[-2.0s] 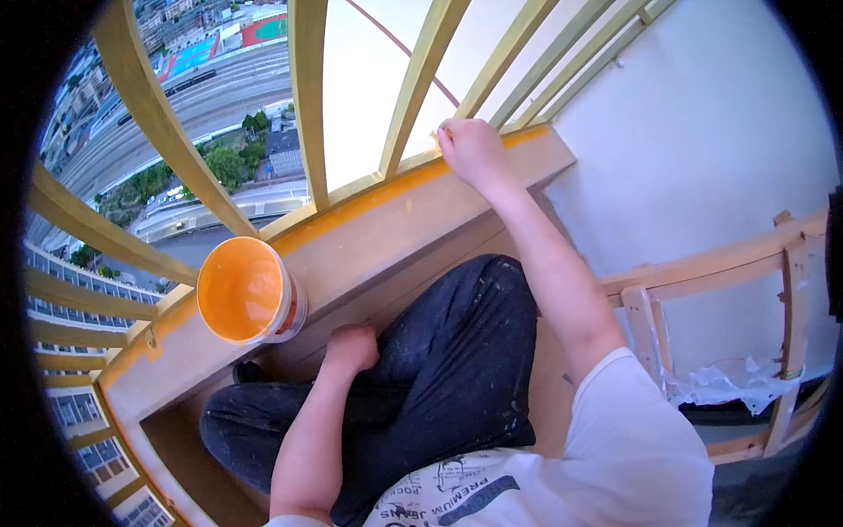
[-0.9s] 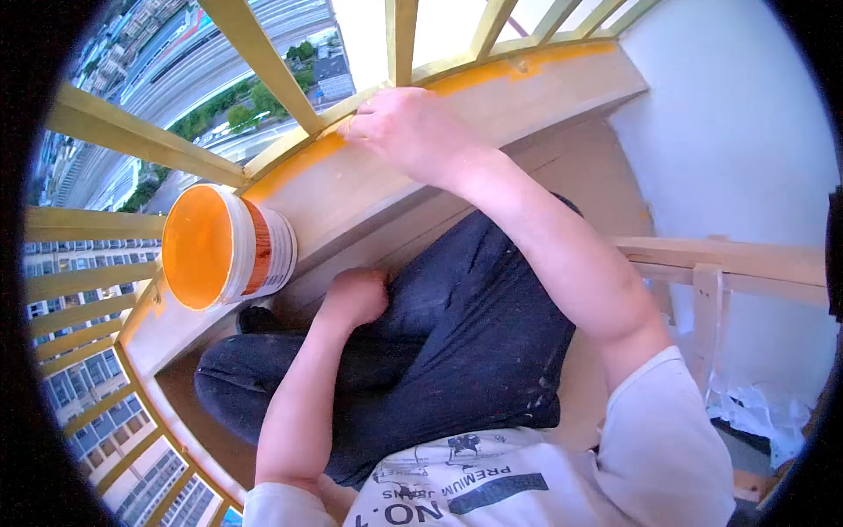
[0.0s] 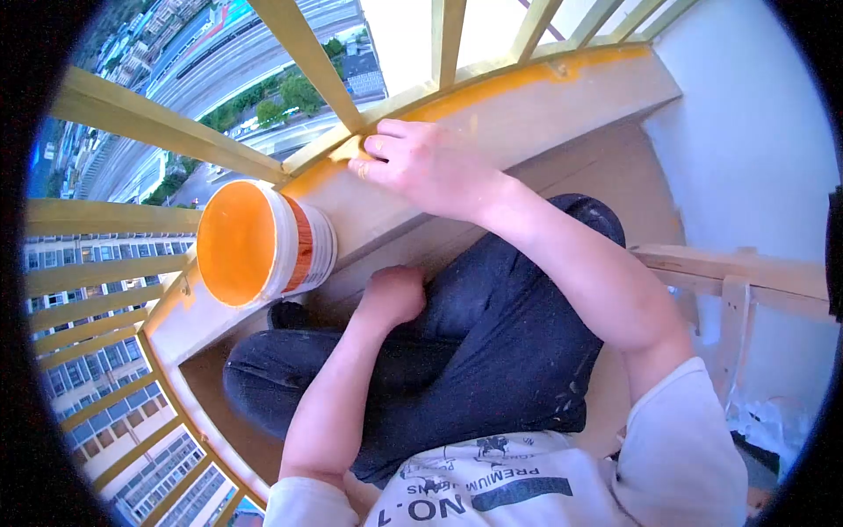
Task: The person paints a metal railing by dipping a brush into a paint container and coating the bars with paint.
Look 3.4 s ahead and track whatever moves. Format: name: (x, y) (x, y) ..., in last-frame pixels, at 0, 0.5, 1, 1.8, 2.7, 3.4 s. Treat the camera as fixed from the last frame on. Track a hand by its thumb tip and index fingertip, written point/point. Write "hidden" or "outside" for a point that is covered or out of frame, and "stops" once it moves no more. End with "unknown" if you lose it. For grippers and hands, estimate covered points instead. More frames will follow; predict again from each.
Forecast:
small orange paintbrush: (356, 152) (340, 139) (312, 171) (565, 62) (523, 34) (188, 234)
right hand: (389, 161)/(385, 153) (378, 153)/(368, 138) (342, 187)/(331, 175) (565, 64)/(560, 61) (508, 41)/(508, 52) (180, 246)/(197, 227)

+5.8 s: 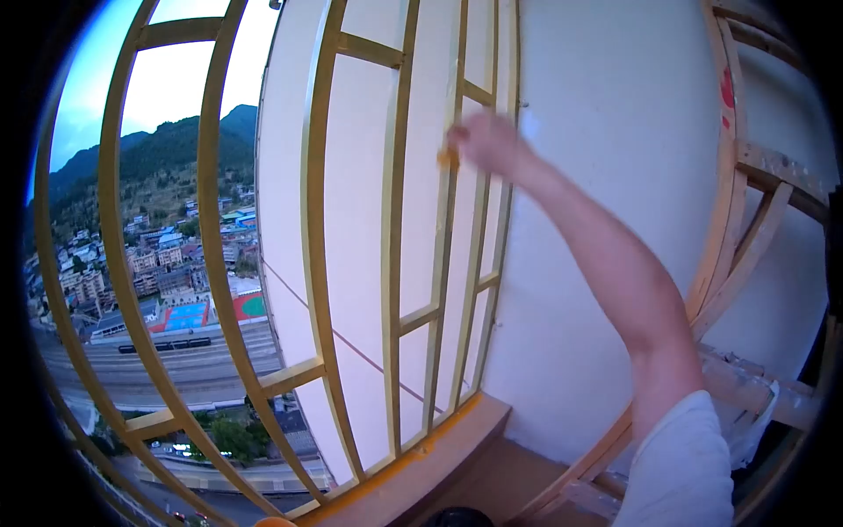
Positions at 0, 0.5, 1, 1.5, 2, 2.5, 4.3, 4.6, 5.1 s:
small orange paintbrush: hidden hidden (449, 134) (435, 232) (434, 290) (427, 285) hidden (459, 219) (454, 260)

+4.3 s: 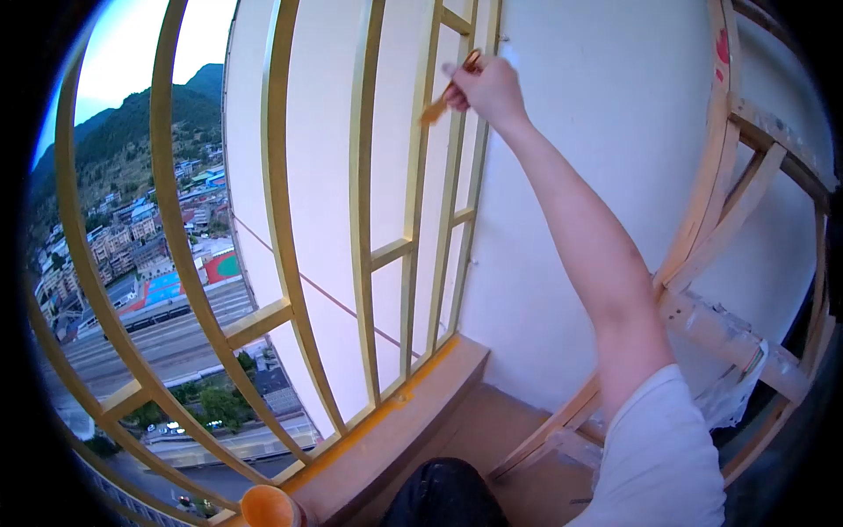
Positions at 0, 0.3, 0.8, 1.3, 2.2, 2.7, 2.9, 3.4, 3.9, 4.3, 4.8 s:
small orange paintbrush: hidden (434, 142) (428, 187) (434, 217) (439, 262) (425, 272) (429, 275) (436, 272) (438, 241) (422, 230) (420, 237)

